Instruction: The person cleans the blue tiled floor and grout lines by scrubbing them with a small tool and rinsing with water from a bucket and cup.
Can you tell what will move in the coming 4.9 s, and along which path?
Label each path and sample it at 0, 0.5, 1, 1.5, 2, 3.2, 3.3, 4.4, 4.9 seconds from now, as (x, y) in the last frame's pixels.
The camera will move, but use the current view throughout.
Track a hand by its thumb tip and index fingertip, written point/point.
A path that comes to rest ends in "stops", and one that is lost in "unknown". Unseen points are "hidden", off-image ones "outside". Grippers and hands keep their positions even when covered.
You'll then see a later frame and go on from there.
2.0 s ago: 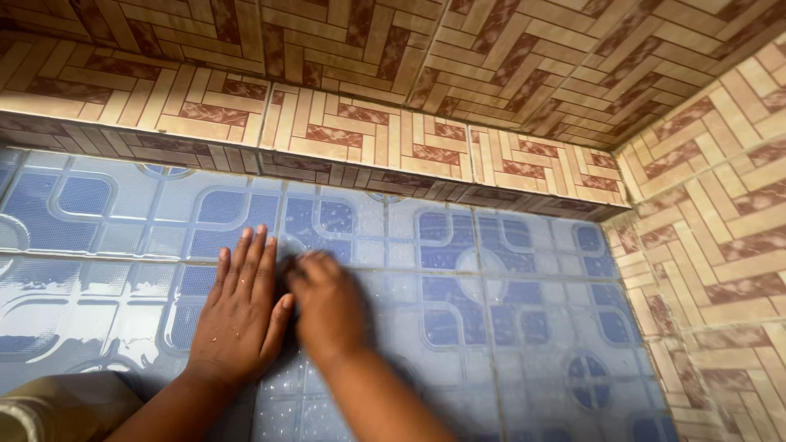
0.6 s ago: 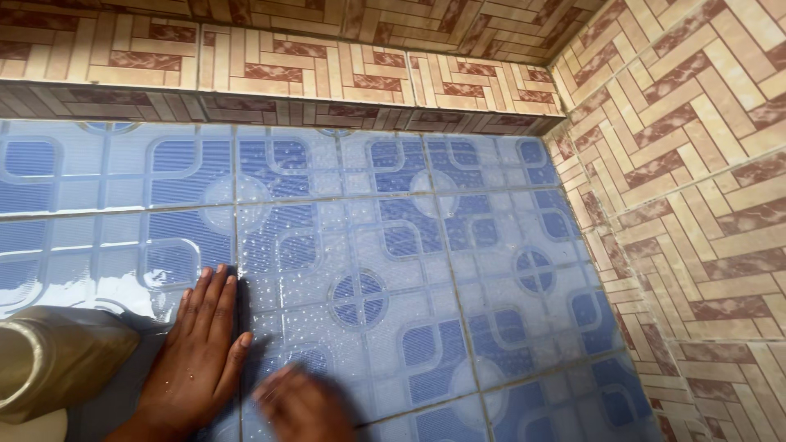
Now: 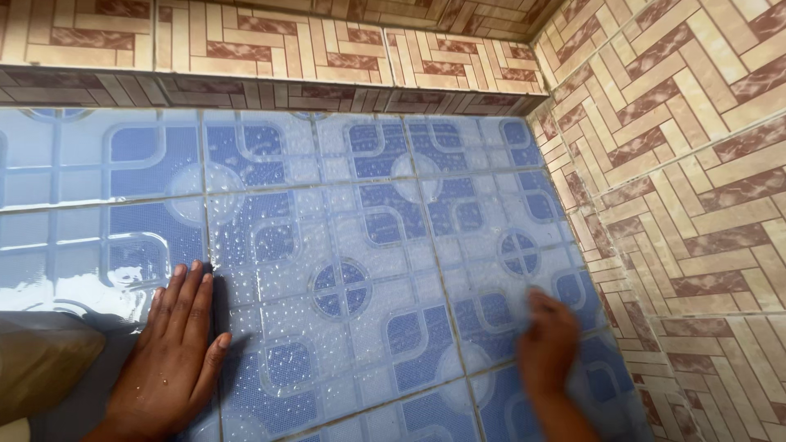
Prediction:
small dark metal scrubber: hidden hidden hidden hidden (301, 142) (352, 120) (420, 120) (349, 172) (580, 337)
left hand: (225, 332)/(205, 274) (210, 354)/(186, 293) (218, 242)/(187, 195) (234, 246)/(197, 202) (236, 241)/(205, 191) (232, 234)/(204, 181) (226, 234)/(197, 181) (233, 236)/(197, 183) (219, 238)/(186, 186)
right hand: (530, 318)/(526, 295) (351, 249)/(331, 236) (513, 231)/(504, 208) (339, 147)/(328, 125) (315, 161)/(301, 143) (365, 145)/(344, 127) (431, 140)/(413, 121) (365, 201)/(354, 175) (572, 329)/(574, 314)

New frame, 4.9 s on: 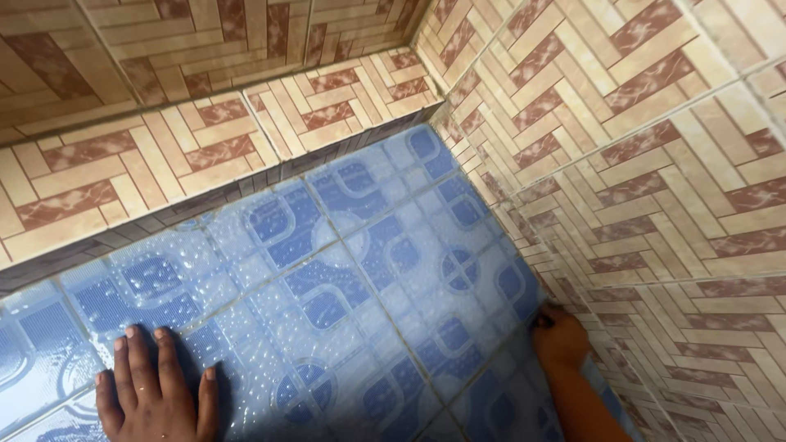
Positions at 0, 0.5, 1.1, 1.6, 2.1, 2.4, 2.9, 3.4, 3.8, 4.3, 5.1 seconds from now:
small dark metal scrubber: (543, 319) (376, 187) (520, 253) (537, 267) (555, 282) (564, 313) (560, 298) (568, 312) hidden hidden hidden
left hand: (210, 370)/(157, 331) (207, 371)/(158, 329) (229, 375)/(180, 332) (268, 433)/(217, 414) outside outside outside outside outside outside outside
right hand: (535, 314)/(533, 300) (392, 207)/(377, 190) (527, 270)/(518, 257) (544, 306)/(539, 304) (556, 292)/(551, 288) (567, 320)/(558, 314) (569, 311)/(557, 301) (565, 322)/(558, 311) (530, 347)/(510, 335) outside (458, 427)/(433, 416)

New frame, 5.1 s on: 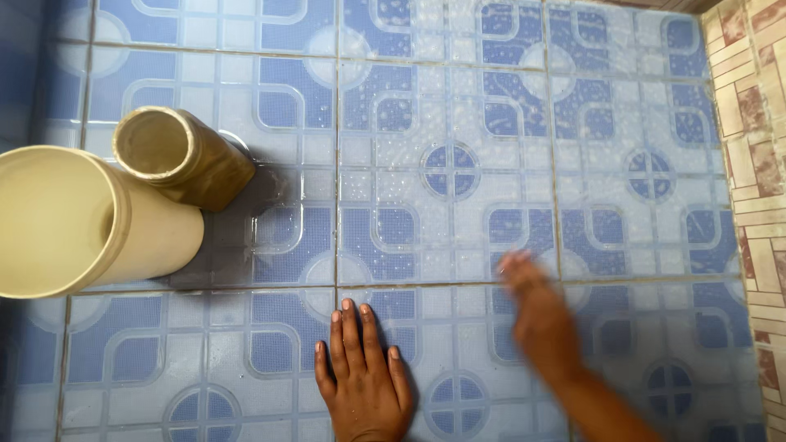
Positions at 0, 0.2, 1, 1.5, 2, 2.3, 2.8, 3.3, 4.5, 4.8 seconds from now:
left hand: (389, 351)/(358, 308) (390, 353)/(359, 311) (373, 359)/(348, 317) (296, 375)/(280, 330) (290, 364)/(278, 317) (291, 367)/(280, 320) (293, 370)/(283, 325) (289, 366)/(277, 316) (291, 366)/(278, 317) (295, 357)/(281, 309)
right hand: (533, 293)/(511, 268) (589, 221)/(579, 188) (446, 341)/(427, 304) (543, 372)/(554, 331) (548, 372)/(530, 337) (477, 349)/(473, 308) (481, 327)/(462, 292) (357, 440)/(328, 422) (343, 191)/(318, 171) (338, 411)/(320, 386)

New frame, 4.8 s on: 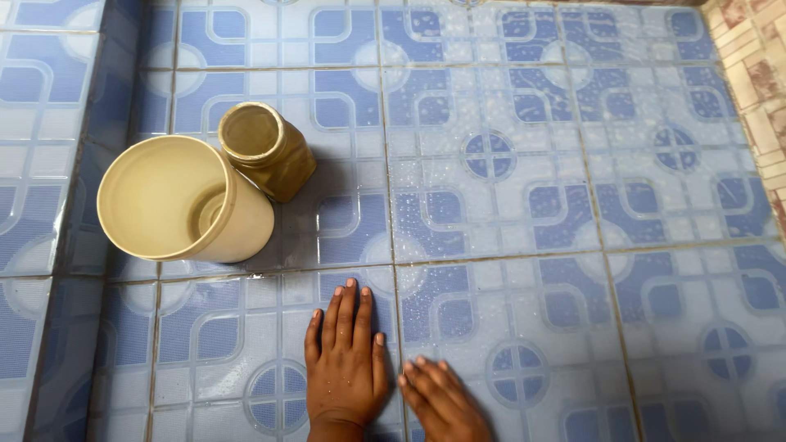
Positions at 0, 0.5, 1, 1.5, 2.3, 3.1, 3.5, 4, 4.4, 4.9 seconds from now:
left hand: (378, 336)/(362, 289) (392, 343)/(380, 299) (392, 347)/(382, 303) (399, 344)/(388, 301) (400, 359)/(387, 316) (405, 374)/(390, 328) (399, 369)/(384, 326) (398, 358)/(383, 315) (435, 383)/(417, 335) (544, 434)/(538, 377)
right hand: (419, 390)/(400, 366) (463, 355)/(443, 322) (700, 369)/(695, 337) (648, 358)/(637, 337) (653, 345)/(646, 315) outside/(603, 418) outside/(617, 420) outside outside outside

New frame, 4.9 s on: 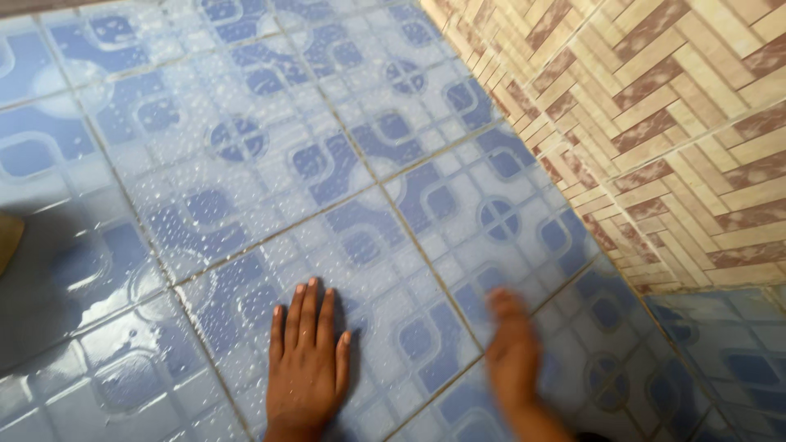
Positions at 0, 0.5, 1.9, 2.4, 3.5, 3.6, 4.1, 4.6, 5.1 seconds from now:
small dark metal scrubber: hidden hidden hidden hidden hidden hidden (517, 131) (558, 163) (614, 206)
left hand: (344, 331)/(325, 288) (340, 333)/(326, 288) (345, 336)/(334, 293) (344, 345)/(335, 305) (406, 279)/(383, 236) (407, 278)/(384, 235) (400, 275)/(380, 234) stops
right hand: (502, 328)/(497, 298) (545, 285)/(532, 260) (487, 222)/(459, 193) (488, 217)/(458, 206) (474, 239)/(448, 220) (497, 283)/(473, 265) (529, 156)/(507, 129) (566, 181)/(549, 159) (610, 217)/(598, 189)

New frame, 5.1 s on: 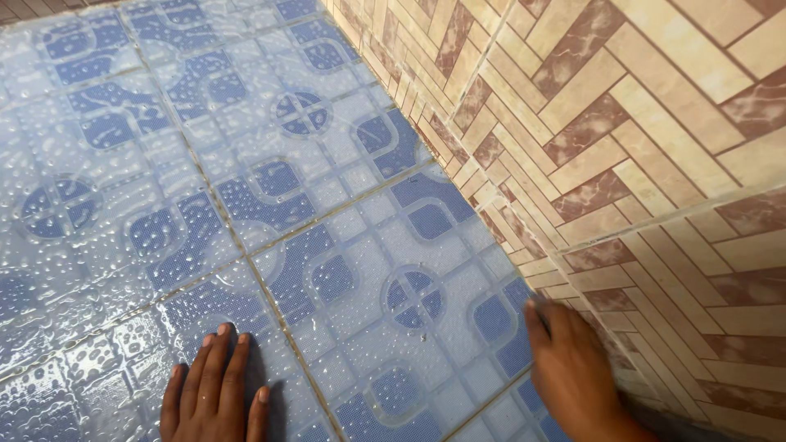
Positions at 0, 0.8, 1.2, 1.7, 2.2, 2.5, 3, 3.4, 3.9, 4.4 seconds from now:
small dark metal scrubber: (539, 313) (533, 315) hidden hidden hidden hidden hidden hidden (457, 241) hidden
left hand: (261, 386)/(239, 340) (261, 380)/(240, 337) (266, 388)/(244, 344) (261, 370)/(242, 330) (265, 375)/(246, 327) stops
right hand: (534, 326)/(522, 290) (550, 346)/(524, 311) (479, 361)/(471, 345) (448, 419)/(426, 403) (395, 416)/(379, 387) (477, 312)/(453, 289) (402, 370)/(381, 355) (401, 367)/(375, 347) (476, 274)/(445, 242) (430, 296)/(395, 281)

